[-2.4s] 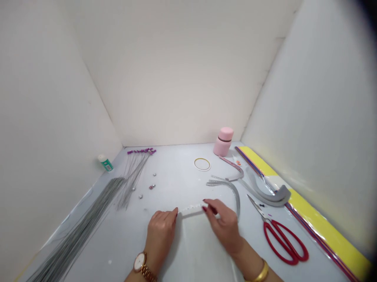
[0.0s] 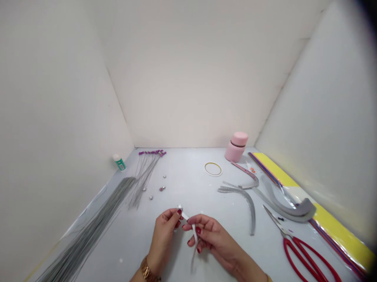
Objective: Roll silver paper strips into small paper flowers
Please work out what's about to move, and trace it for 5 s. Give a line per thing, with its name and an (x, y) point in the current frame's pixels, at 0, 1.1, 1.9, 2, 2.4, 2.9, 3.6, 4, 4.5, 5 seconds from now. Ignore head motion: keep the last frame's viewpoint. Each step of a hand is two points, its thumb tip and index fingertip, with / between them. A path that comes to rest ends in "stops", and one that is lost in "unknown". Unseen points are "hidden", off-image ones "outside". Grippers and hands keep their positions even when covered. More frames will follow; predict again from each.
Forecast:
silver paper strip: (191, 227) (187, 223) (196, 227) (197, 227) (211, 218) (204, 218) (202, 216) stops
left hand: (181, 210)/(184, 218) (186, 215)/(187, 222) (195, 224)/(196, 233) (195, 225)/(197, 234) (199, 232)/(201, 241) (200, 230)/(203, 243) (189, 225)/(194, 230) (191, 221)/(194, 224) (196, 226)/(200, 237) (196, 224)/(200, 234)
right hand: (195, 228)/(188, 223) (188, 235)/(192, 245) (193, 224)/(195, 222) (193, 222)/(195, 225) (219, 199)/(218, 202) (205, 209)/(204, 219) (201, 211)/(204, 223) (200, 212)/(203, 224) (201, 213)/(201, 223) (199, 215)/(201, 227)

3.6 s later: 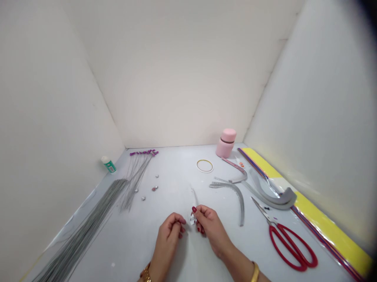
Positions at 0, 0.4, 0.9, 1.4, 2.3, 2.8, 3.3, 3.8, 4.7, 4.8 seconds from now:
left hand: (181, 221)/(186, 226) (183, 218)/(186, 221) (188, 222)/(192, 233) (187, 220)/(192, 230) (187, 221)/(192, 231) (187, 222)/(191, 224) (189, 226)/(191, 223) (189, 224)/(190, 220) (188, 220)/(191, 224) (188, 221)/(191, 225)
right hand: (192, 207)/(196, 218) (191, 208)/(195, 219) (192, 209)/(193, 219) (191, 211)/(193, 223) (190, 210)/(191, 221) (191, 213)/(194, 225) stops

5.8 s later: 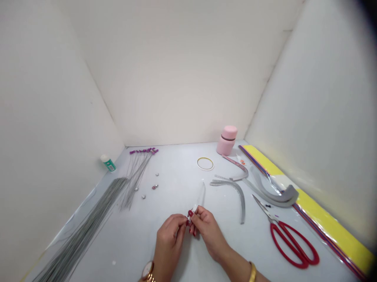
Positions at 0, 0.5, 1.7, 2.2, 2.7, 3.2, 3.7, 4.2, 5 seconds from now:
silver paper strip: (194, 210) (192, 211) (190, 211) (188, 211) (186, 211) (182, 215) (179, 215) (182, 218) (180, 220)
left hand: (184, 223)/(190, 224) (184, 220)/(189, 223) (185, 216)/(181, 217) (183, 216)/(182, 214) (185, 215)/(188, 220) (182, 215)/(184, 223) (178, 212)/(181, 218) (184, 225)/(189, 214) (186, 219)/(187, 216)
right hand: (189, 209)/(190, 218) (189, 210)/(190, 218) (188, 213)/(189, 222) (187, 214)/(189, 221) (186, 216)/(186, 222) (184, 217)/(182, 228) (184, 219)/(183, 227) (186, 221)/(188, 228) (187, 217)/(188, 225)

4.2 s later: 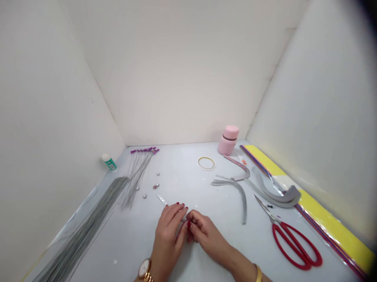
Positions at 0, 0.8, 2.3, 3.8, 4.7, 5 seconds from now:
silver paper strip: (184, 219) (182, 220) (185, 229) (189, 217) (185, 220) (185, 220)
left hand: (186, 225)/(190, 214) (188, 219)/(188, 216) (188, 217)/(188, 223) (190, 217)/(190, 224) (187, 218)/(188, 225) (185, 216)/(186, 223)
right hand: (187, 222)/(190, 228) (189, 217)/(190, 225) (188, 217)/(188, 227) (191, 212)/(192, 218) (189, 216)/(190, 222) (188, 218)/(189, 225)

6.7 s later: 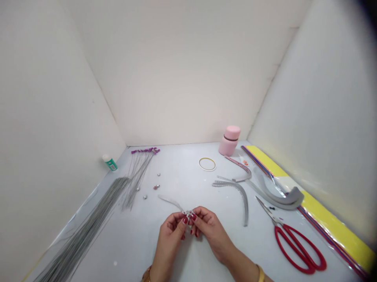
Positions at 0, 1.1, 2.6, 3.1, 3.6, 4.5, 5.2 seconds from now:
left hand: (189, 217)/(190, 219) (185, 216)/(185, 229) (189, 219)/(190, 227) (187, 224)/(193, 226) (185, 224)/(188, 222) (188, 219)/(180, 213) (183, 220)/(181, 213)
right hand: (192, 214)/(191, 219) (189, 219)/(188, 223) (192, 215)/(191, 224) (192, 214)/(192, 225) (193, 214)/(194, 223) (190, 219)/(190, 228) (191, 221)/(189, 229)

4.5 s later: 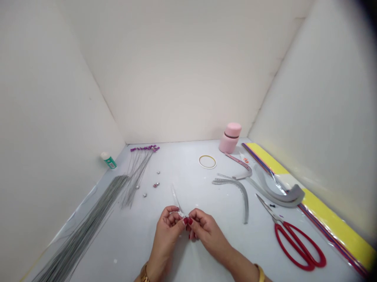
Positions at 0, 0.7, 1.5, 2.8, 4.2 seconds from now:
silver paper strip: (183, 215) (181, 215) (196, 211) (187, 219) (190, 220)
left hand: (188, 217)/(179, 211) (183, 218)/(180, 211) (186, 218)/(188, 222) (184, 214)/(185, 215) (186, 218)/(189, 213)

